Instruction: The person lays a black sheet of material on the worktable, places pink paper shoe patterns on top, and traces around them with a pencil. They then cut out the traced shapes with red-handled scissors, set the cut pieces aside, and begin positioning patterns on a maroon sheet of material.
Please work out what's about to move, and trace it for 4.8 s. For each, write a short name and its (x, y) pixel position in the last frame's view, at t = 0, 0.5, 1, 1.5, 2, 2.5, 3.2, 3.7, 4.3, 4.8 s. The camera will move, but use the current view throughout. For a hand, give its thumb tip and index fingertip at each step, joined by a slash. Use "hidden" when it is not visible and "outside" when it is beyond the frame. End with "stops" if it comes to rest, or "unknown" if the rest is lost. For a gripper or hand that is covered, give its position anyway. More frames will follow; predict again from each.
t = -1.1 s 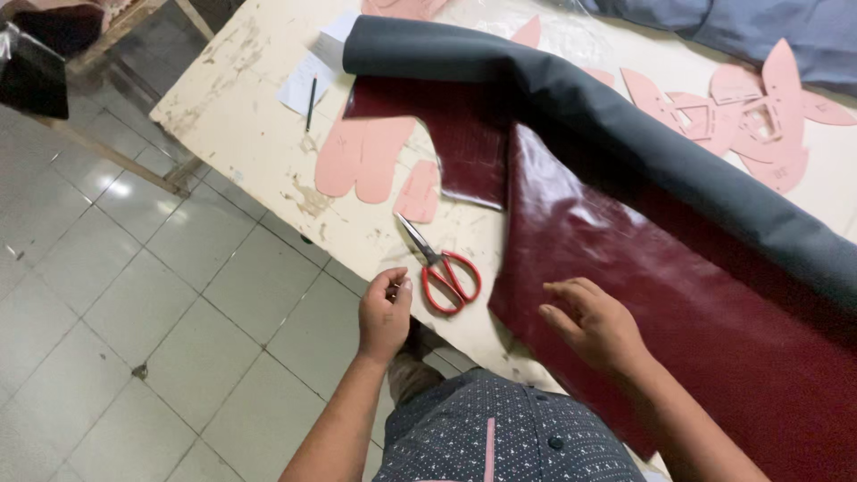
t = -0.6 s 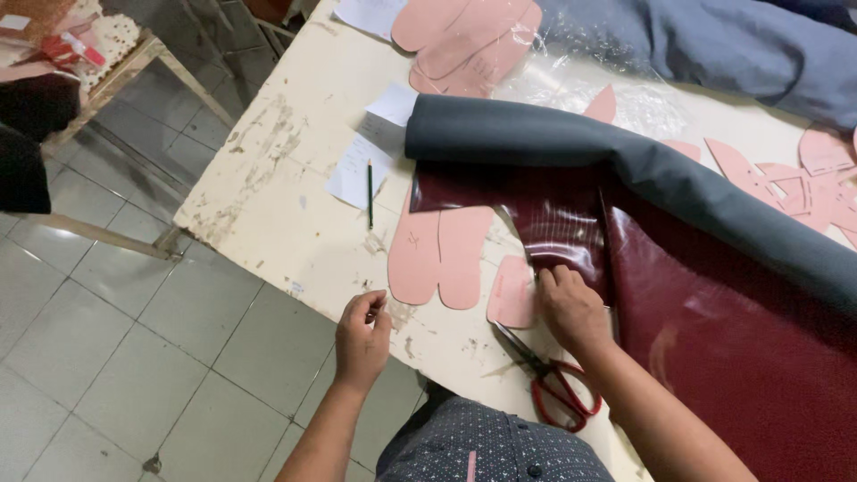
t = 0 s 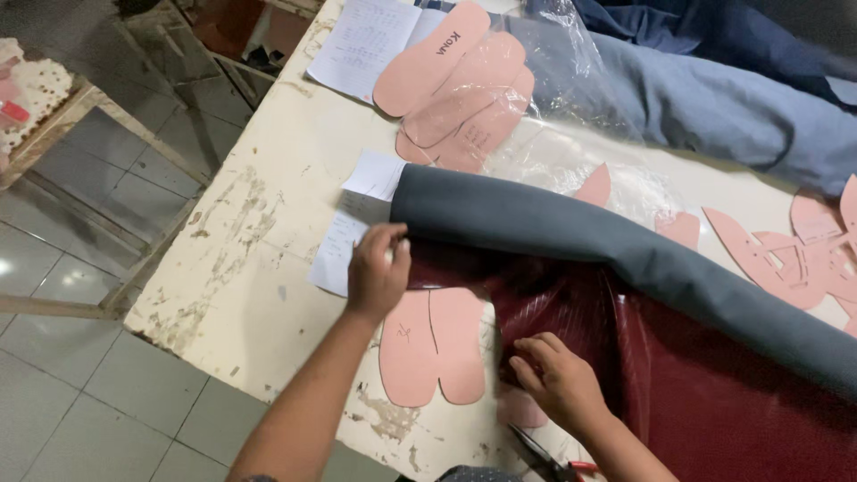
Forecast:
pink double-sole paper pattern marked KONA: (445, 70) (451, 78) (424, 86) (658, 400) outside outside outside outside outside outside
maroon sheet with grey-backed roll: (683, 341) (692, 408) (692, 408) (692, 408) (692, 408) (665, 381) (622, 347) (614, 334) (646, 338) (646, 338)
red-handled scissors: (560, 465) (560, 465) (560, 465) (560, 465) outside (525, 467) stops
left hand: (403, 244)/(402, 230) (420, 118)/(376, 55) (413, 102)/(402, 86) (582, 463)/(583, 454) outside/(544, 472) (563, 397)/(558, 356) (511, 346)/(497, 318) (503, 357)/(501, 336) outside/(629, 465) outside/(616, 458)
right hand: (516, 366)/(517, 347) outside outside outside outside outside outside outside outside outside

